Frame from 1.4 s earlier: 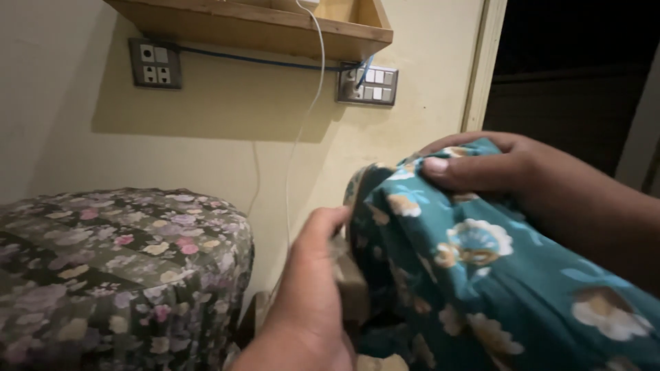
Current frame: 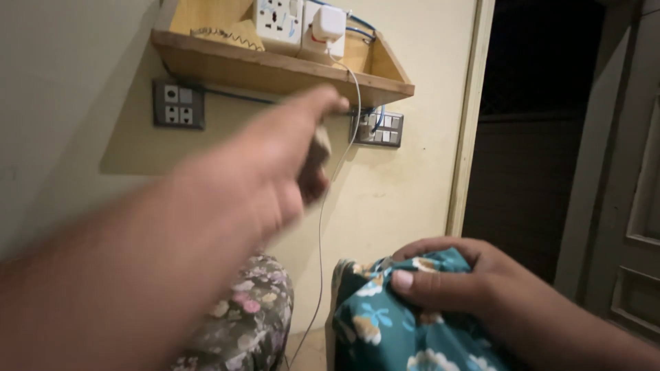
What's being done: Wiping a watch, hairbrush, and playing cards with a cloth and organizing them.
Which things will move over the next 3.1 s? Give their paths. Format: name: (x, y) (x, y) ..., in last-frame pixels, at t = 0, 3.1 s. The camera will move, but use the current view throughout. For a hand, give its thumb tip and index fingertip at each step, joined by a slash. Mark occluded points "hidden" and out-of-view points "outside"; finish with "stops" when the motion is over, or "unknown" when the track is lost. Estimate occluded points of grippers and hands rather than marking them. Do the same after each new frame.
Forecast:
small flat playing card pack: (318, 155) (304, 50)
left hand: (340, 98)/(320, 124) (289, 53)/(277, 66)

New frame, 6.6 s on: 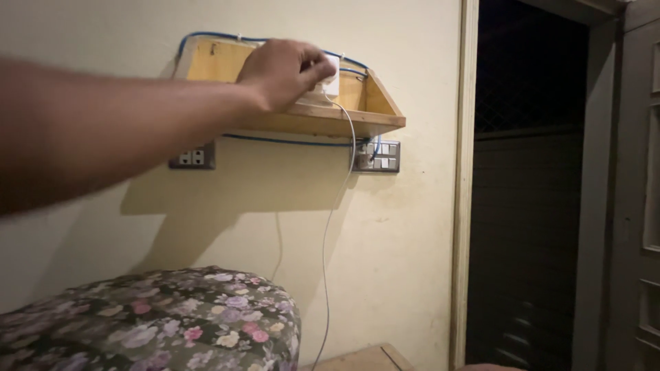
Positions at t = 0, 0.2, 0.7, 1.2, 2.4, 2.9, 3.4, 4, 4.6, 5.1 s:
left hand: (336, 80)/(325, 81) (362, 97)/(339, 140) unknown

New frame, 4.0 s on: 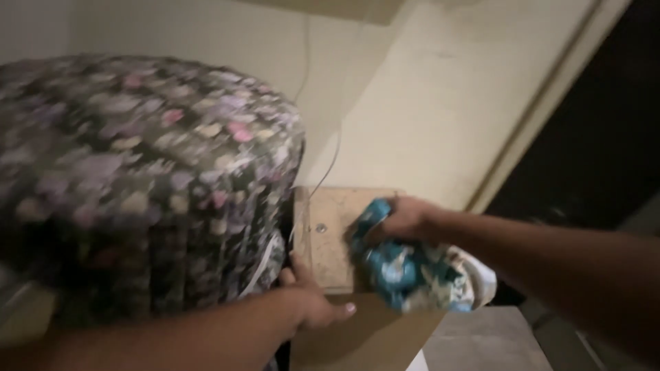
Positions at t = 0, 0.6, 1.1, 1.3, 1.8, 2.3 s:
teal floral cloth: (412, 263) (422, 258) (415, 248) (416, 246) (432, 264) (429, 252)
left hand: (354, 311)/(287, 254) (344, 290)/(293, 263) (309, 189)/(296, 191) (304, 179)/(301, 190) (297, 182)/(306, 193) (292, 192)/(302, 195)
right hand: (371, 243)/(372, 225) (393, 214)/(406, 205) (407, 216)/(425, 205) (413, 218)/(431, 206) (429, 243)/(448, 229) (415, 209)/(429, 201)

